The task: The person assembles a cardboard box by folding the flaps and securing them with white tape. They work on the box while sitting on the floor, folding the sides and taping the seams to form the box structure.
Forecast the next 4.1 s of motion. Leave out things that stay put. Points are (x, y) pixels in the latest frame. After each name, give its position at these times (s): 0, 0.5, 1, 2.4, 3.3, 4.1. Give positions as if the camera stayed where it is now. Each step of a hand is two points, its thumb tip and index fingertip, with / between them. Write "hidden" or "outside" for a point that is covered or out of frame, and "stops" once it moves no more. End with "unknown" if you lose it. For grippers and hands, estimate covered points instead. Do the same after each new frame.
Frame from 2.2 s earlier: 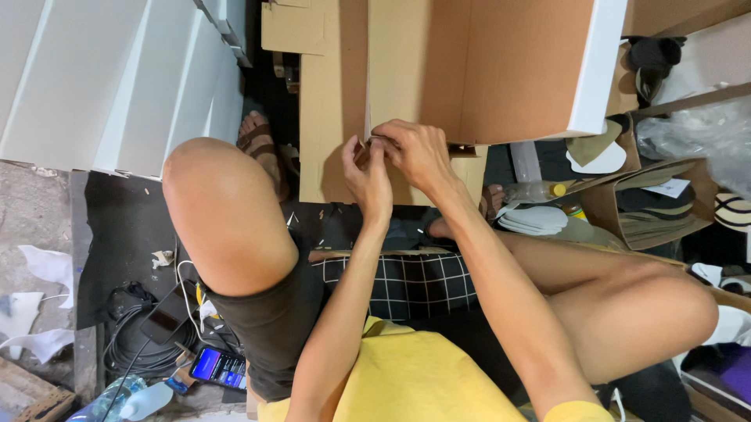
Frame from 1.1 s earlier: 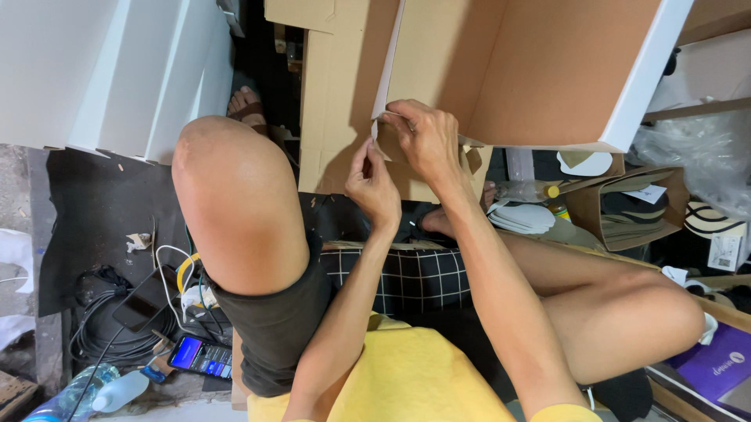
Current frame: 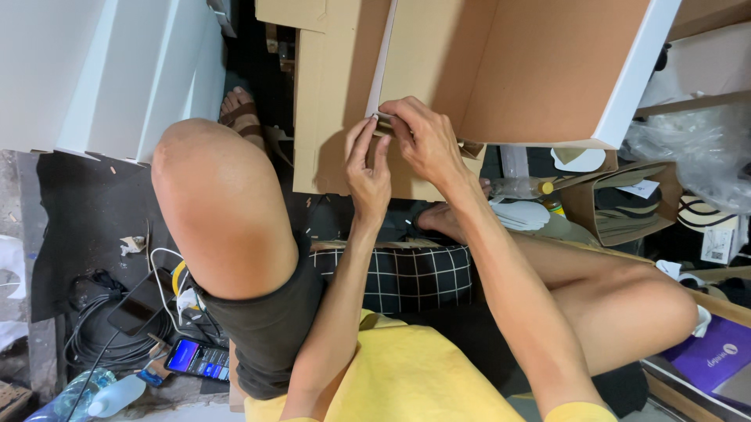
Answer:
brown cardboard shoebox with white exterior: (487, 70) (489, 70) (487, 68) (519, 83) (517, 84) (495, 101)
left hand: (387, 144)/(376, 124) (376, 142)/(381, 126) (377, 139)/(383, 128) (420, 142)/(391, 132) (403, 124)/(393, 118) (461, 174)/(470, 151)
right hand: (394, 126)/(380, 119) (397, 130)/(382, 123) (398, 130)/(381, 124) (405, 128)/(395, 124) (395, 111)/(395, 114) (467, 183)/(496, 170)

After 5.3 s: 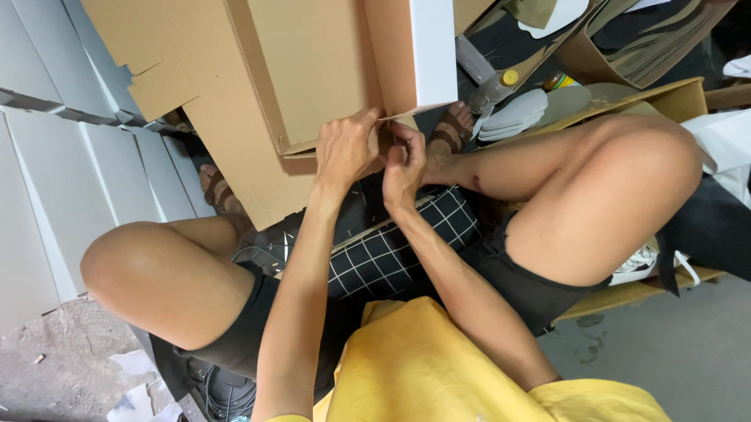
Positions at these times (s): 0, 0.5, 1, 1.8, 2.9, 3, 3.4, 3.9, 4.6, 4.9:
brown cardboard shoebox with white exterior: (346, 68) (348, 76) (349, 79) (357, 80) (353, 81) (352, 81) (295, 100) (258, 120) stops
left hand: (373, 131)/(379, 131) (372, 132)/(381, 128) (369, 131)/(380, 127) (375, 132)/(384, 129) (384, 139)/(388, 130) (389, 141)/(391, 128) (392, 146)/(385, 96) (347, 84)/(352, 80) (321, 80)/(327, 77) (362, 207)/(364, 171)
right hand: (397, 156)/(394, 134) (395, 149)/(395, 140) (394, 151)/(391, 144) (394, 143)/(395, 139) (400, 138)/(392, 128) (401, 137)/(395, 127) (380, 133)/(377, 111) (365, 113)/(346, 95) (344, 121)/(354, 102) (383, 182)/(384, 175)

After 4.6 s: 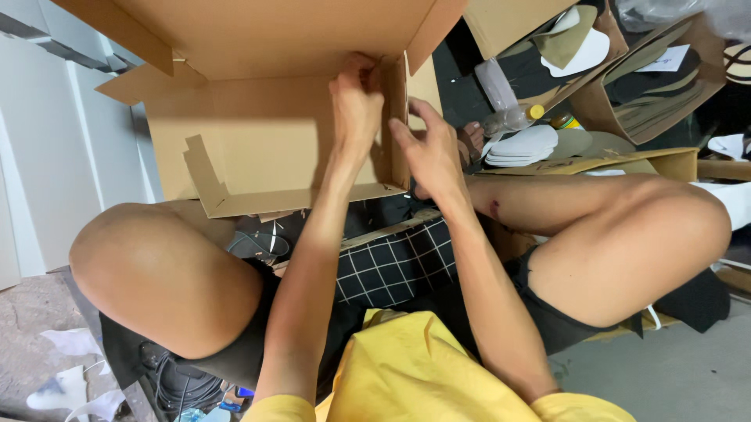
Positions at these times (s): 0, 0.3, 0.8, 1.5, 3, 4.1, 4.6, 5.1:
brown cardboard shoebox with white exterior: (293, 103) (292, 101) (284, 96) (263, 97) (311, 77) (303, 84) stops
left hand: (374, 78)/(380, 76) (389, 217)/(396, 180) (393, 180)/(396, 188) (141, 187)/(77, 180) (315, 157)/(313, 155) (308, 148)/(303, 149) (317, 161)/(321, 159) (310, 169)/(320, 170)
right hand: (396, 128)/(404, 108) (417, 196)/(416, 188) (401, 180)/(401, 174) (275, 222)/(272, 188) (377, 162)/(374, 162) (375, 160)/(370, 161) (363, 161)/(367, 164) (369, 164)/(367, 166)

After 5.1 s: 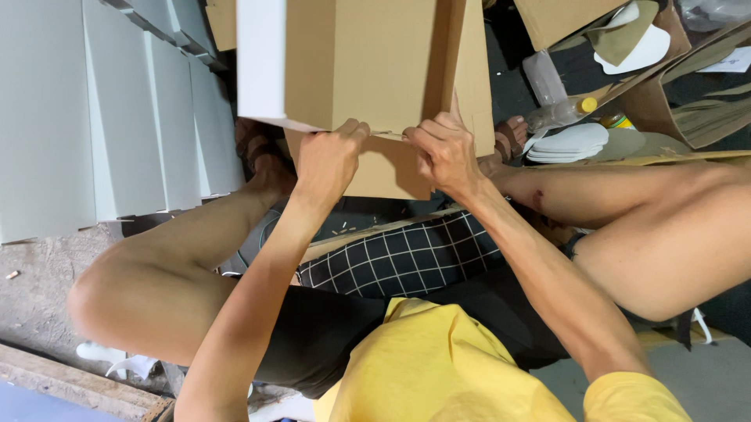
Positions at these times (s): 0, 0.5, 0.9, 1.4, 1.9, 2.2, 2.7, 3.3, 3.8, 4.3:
brown cardboard shoebox with white exterior: (354, 64) (360, 66) (359, 69) (356, 72) (363, 70) (365, 62) (365, 51) (364, 60) (368, 66) (374, 75)
left hand: (351, 146)/(361, 147) (356, 152)/(372, 142) (358, 149)/(374, 146) (365, 146)/(376, 147) (359, 149)/(370, 141) (373, 137)/(381, 140) (432, 136)/(435, 137) (432, 137)/(435, 138) (430, 139)/(438, 144) (444, 143)/(455, 141)
right hand: (410, 143)/(408, 145) (399, 144)/(402, 147) (395, 145)/(400, 149) (396, 145)/(397, 147) (401, 145)/(398, 152) (405, 139)/(409, 122) (439, 169)/(445, 158) (445, 164)/(439, 164) (457, 157)/(450, 142) (452, 157)/(457, 139)

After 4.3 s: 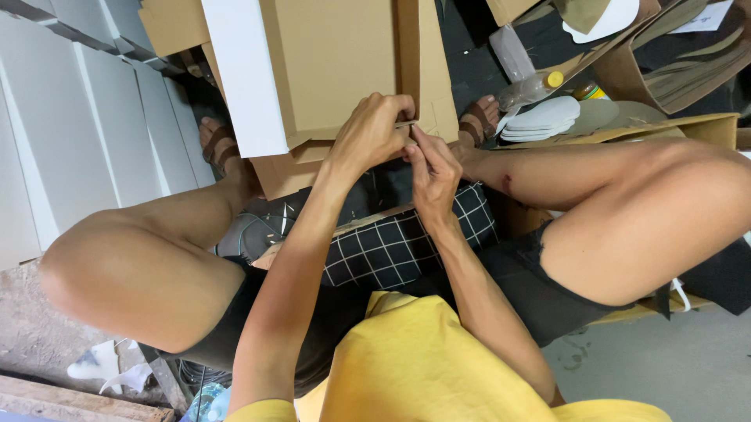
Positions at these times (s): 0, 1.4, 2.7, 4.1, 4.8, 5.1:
brown cardboard shoebox with white exterior: (319, 70) (322, 71) (317, 62) (338, 59) stops
left hand: (402, 136)/(413, 133) (401, 136)/(420, 120) (271, 154)/(235, 157) (288, 160)/(279, 152) (298, 148)/(271, 135) (299, 146)/(276, 134)
right hand: (412, 150)/(414, 131) (413, 142)/(418, 122) (332, 129)/(319, 112) (284, 131)/(322, 147) (291, 125)/(303, 130) (292, 123)/(296, 125)

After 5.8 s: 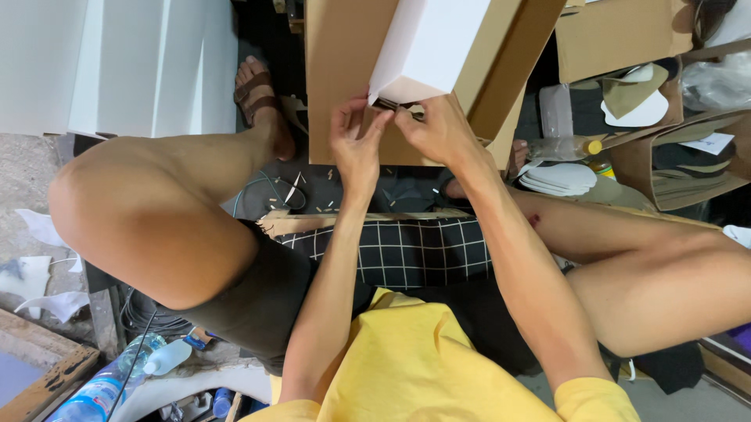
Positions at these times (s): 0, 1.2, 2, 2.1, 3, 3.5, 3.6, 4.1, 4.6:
brown cardboard shoebox with white exterior: (458, 64) (501, 40) (513, 53) (510, 54) (518, 58) (513, 62) (512, 62) (515, 69) (516, 71)
left hand: (391, 120)/(365, 108) (390, 81)/(380, 48) (418, 169)/(434, 149) (427, 167)/(436, 151) (437, 166)/(441, 164) (434, 163)/(435, 157) (437, 161)/(433, 158) (419, 161)/(420, 165) (415, 162)/(415, 169)
right hand: (396, 115)/(387, 100) (402, 48)/(414, 63) (433, 166)/(440, 161) (435, 164)/(440, 164) (440, 163)/(439, 161) (439, 160)/(442, 161) stops

